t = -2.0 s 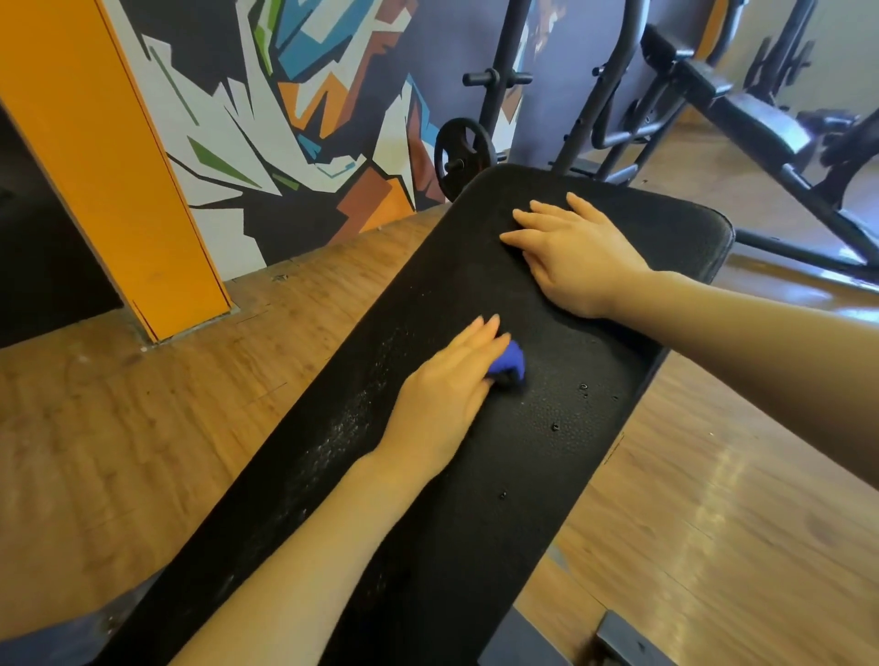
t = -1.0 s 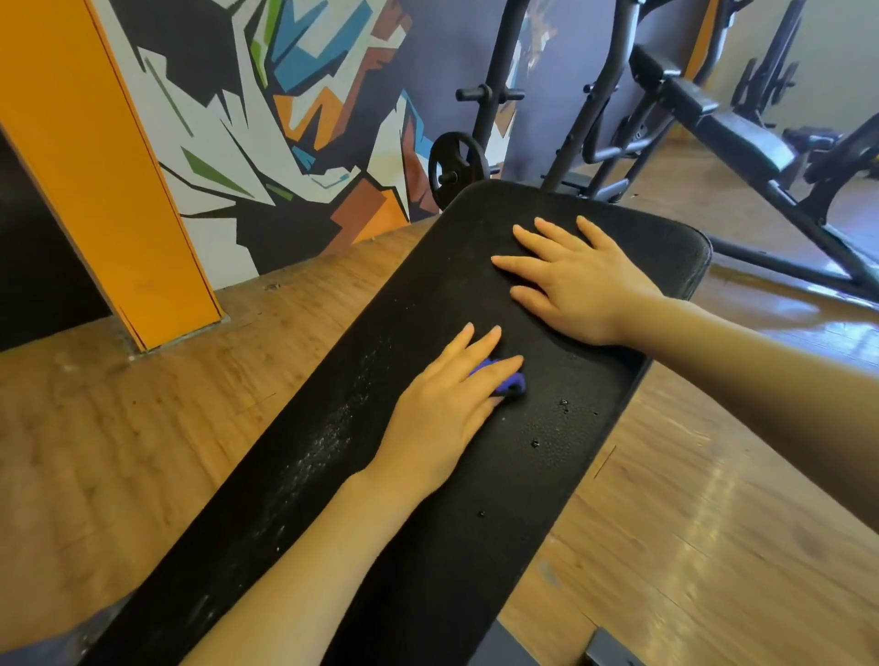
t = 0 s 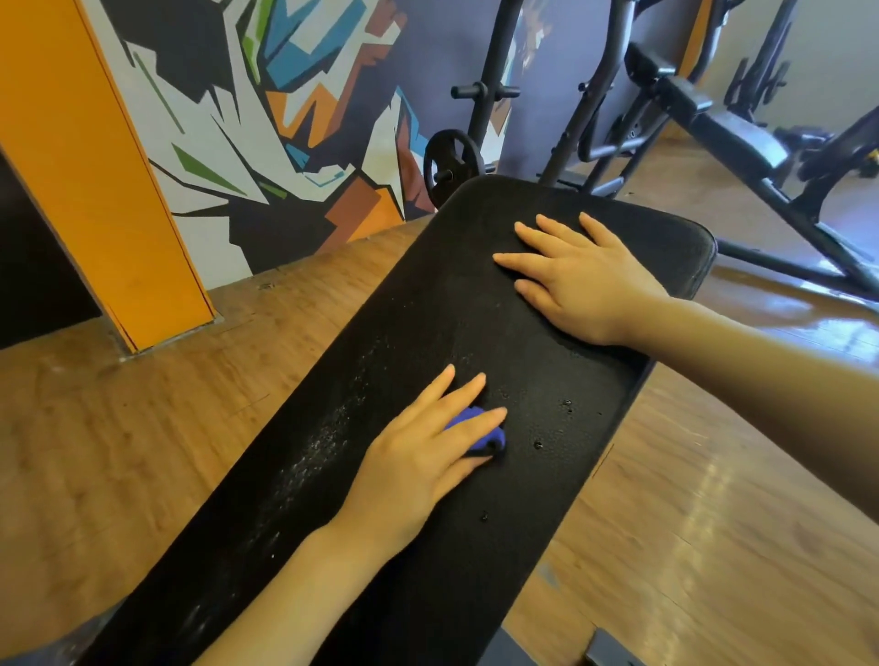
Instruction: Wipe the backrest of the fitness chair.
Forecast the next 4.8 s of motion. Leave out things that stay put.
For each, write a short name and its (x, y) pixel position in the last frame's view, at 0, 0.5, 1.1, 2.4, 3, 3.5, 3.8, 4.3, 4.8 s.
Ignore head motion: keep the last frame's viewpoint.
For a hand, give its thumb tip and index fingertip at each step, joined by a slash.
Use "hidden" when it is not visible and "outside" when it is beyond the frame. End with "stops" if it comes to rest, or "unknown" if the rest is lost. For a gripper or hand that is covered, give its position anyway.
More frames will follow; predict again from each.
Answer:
blue and black cleaning cloth: (478, 431) (494, 427) (558, 388) (506, 400) (436, 315) (407, 307) (357, 390) (376, 393) (415, 350)
left hand: (474, 461)/(498, 408) (490, 453)/(508, 400) (561, 402)/(575, 362) (487, 409)/(509, 370) (420, 315)/(434, 283) (396, 315)/(405, 278) (346, 412)/(356, 361) (366, 415)/(382, 363) (405, 362)/(415, 323)
right hand: (517, 278)/(495, 247) (517, 274)/(493, 247) (518, 274)/(491, 248) (520, 262)/(492, 244) (495, 267)/(465, 241) stops

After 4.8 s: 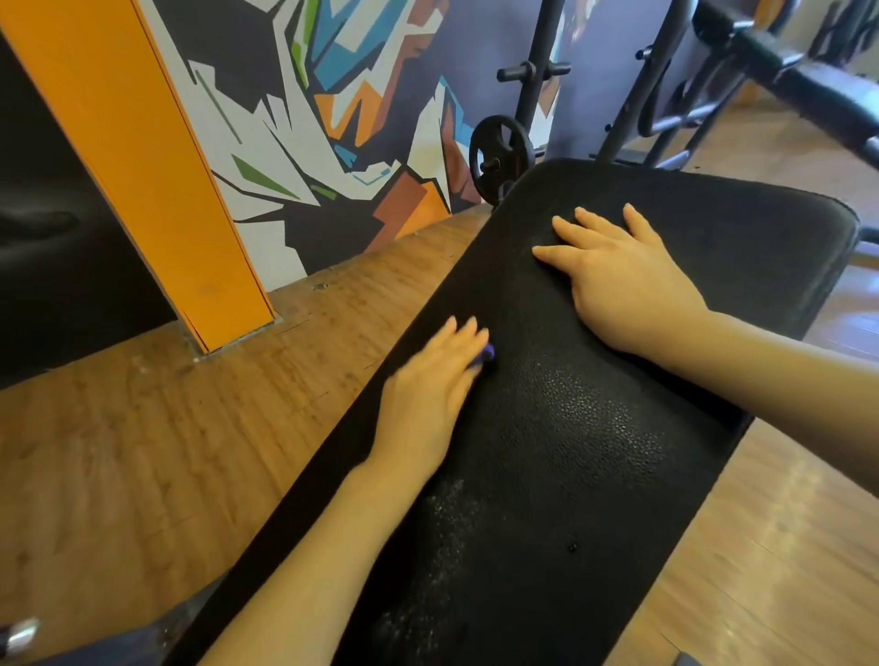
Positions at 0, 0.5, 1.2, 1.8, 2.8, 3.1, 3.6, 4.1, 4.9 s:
blue and black cleaning cloth: (482, 356) (482, 374) (539, 376) (514, 483) (432, 425) (471, 292) (483, 279) (470, 345) (512, 445)
left hand: (471, 369)/(481, 326) (473, 380)/(493, 324) (523, 393)/(533, 325) (497, 518)/(520, 431) (423, 437)/(434, 378) (458, 295)/(461, 251) (467, 282)/(469, 242) (462, 347)/(471, 291) (490, 477)/(511, 399)
right hand: (566, 266)/(532, 238) (563, 263)/(531, 234) (570, 261)/(534, 233) (567, 260)/(533, 235) (568, 264)/(531, 238) (568, 266)/(530, 237) (564, 268)/(526, 239) (562, 268)/(526, 236) (589, 260)/(553, 196)

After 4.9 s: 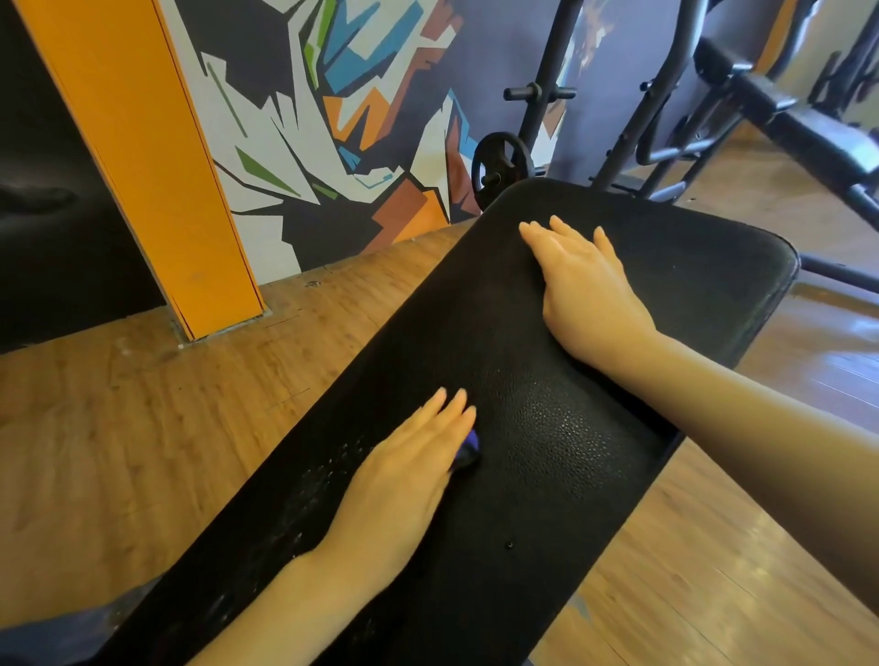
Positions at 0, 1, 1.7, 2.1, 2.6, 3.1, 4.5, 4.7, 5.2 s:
blue and black cleaning cloth: (467, 446) (487, 499) hidden hidden (477, 497) (464, 450) (379, 452) (397, 464) (378, 485)
left hand: (444, 476)/(469, 401) (460, 518)/(490, 449) (501, 423)/(529, 373) (480, 532)/(525, 488) (491, 523)/(542, 488) (450, 469)/(495, 419) (405, 471)/(347, 387) (280, 473)/(276, 430) (283, 506)/(277, 457)
right hand: (556, 276)/(526, 213) (554, 277)/(528, 224) (553, 279)/(523, 226) (556, 279)/(521, 233) (550, 276)/(512, 240) (556, 270)/(517, 231) (390, 430)/(376, 374) (405, 414)/(363, 414) (358, 492)/(370, 456)

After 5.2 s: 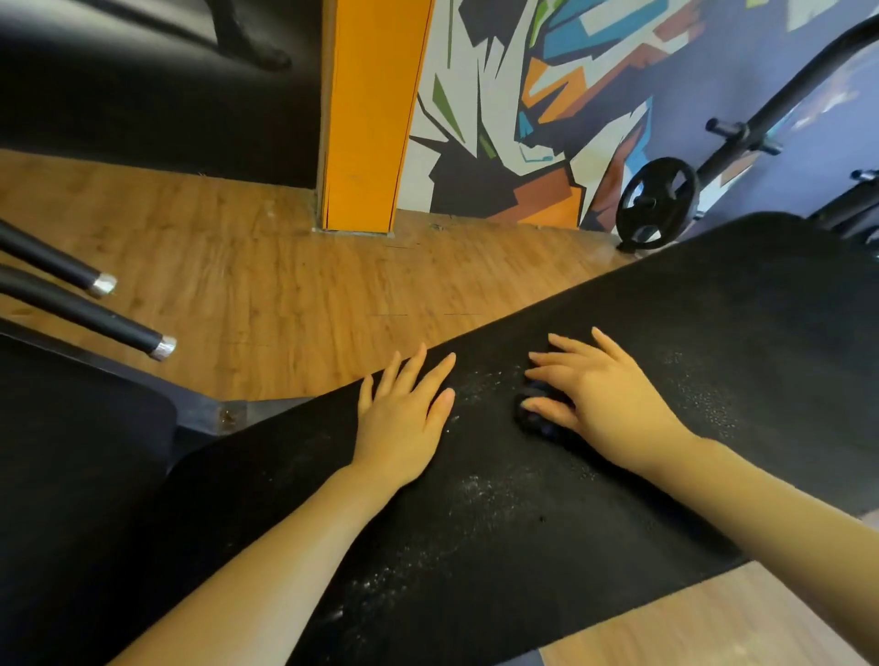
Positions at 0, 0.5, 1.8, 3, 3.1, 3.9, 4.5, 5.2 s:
blue and black cleaning cloth: (541, 411) (576, 446) (569, 406) hidden hidden hidden hidden hidden
left hand: (446, 389)/(450, 349) (447, 389)/(447, 347) (448, 394)/(447, 350) (449, 391)/(449, 351) (448, 390)/(448, 349) (446, 391)/(446, 350) (417, 381)/(419, 346) (409, 383)/(411, 349)
right hand: (529, 407)/(535, 385) (570, 423)/(541, 399) (606, 437)/(577, 403) (527, 404)/(506, 370) (497, 356)/(482, 326) (541, 487)/(502, 432) (534, 511)/(495, 451) (434, 358)/(416, 319)

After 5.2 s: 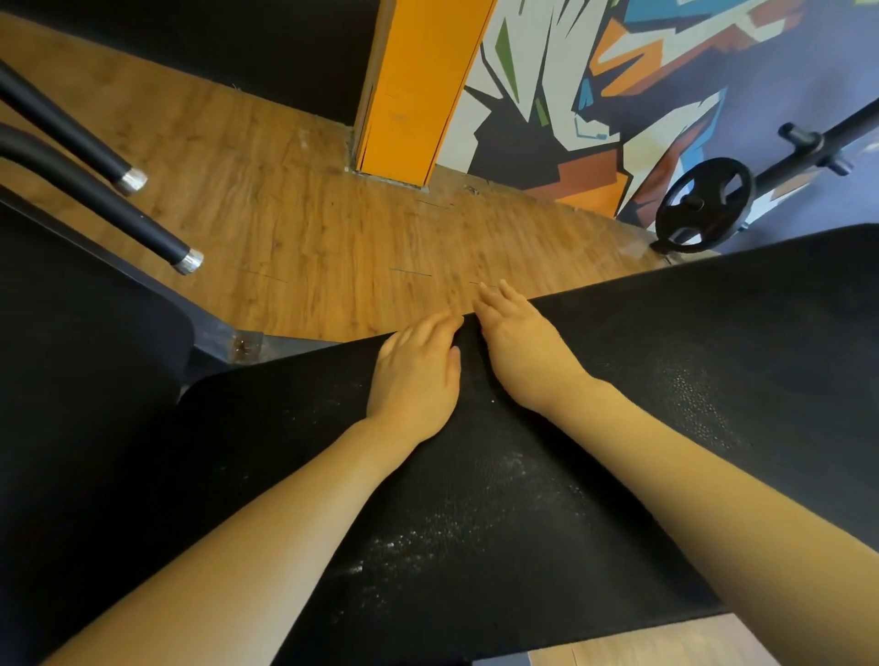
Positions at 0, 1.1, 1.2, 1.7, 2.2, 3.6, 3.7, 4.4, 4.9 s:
blue and black cleaning cloth: hidden hidden hidden hidden hidden (512, 376) (509, 378) (510, 492) (541, 464)
left hand: (452, 344)/(457, 308) (435, 338)/(439, 310) (434, 347)/(439, 307) (433, 349)/(439, 315) (432, 349)/(439, 316) (438, 349)/(440, 313) (442, 363)/(442, 321) (434, 394)/(435, 349) (437, 394)/(437, 351)
right hand: (487, 322)/(473, 276) (453, 343)/(437, 301) (456, 354)/(442, 306) (489, 366)/(469, 312) (528, 352)/(504, 305) (532, 356)/(514, 313) (532, 367)/(512, 319) (585, 575)/(536, 494) (601, 518)/(565, 452)

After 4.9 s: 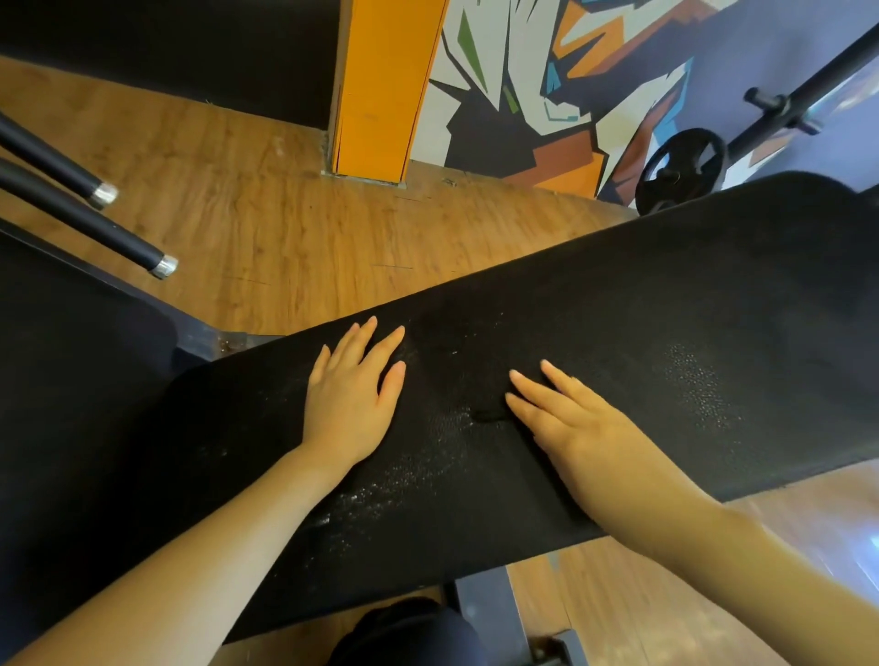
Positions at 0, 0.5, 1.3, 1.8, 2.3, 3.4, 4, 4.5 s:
blue and black cleaning cloth: (494, 416) (530, 362) (512, 377) (477, 408) (458, 379) (490, 302) (522, 320) (543, 344)
left hand: (396, 362)/(396, 324) (426, 350)/(425, 306) (533, 398)/(549, 336) (489, 434)/(512, 389) (468, 393)/(481, 342) (501, 308)/(505, 269) (533, 334)/(541, 286) (555, 358)/(564, 302)
right hand: (551, 459)/(515, 403) (499, 395)/(523, 296) (567, 327)/(555, 288) (539, 347)/(539, 306) (528, 347)/(528, 295) (556, 316)/(545, 283) (573, 306)/(554, 274) (601, 286)/(592, 239)

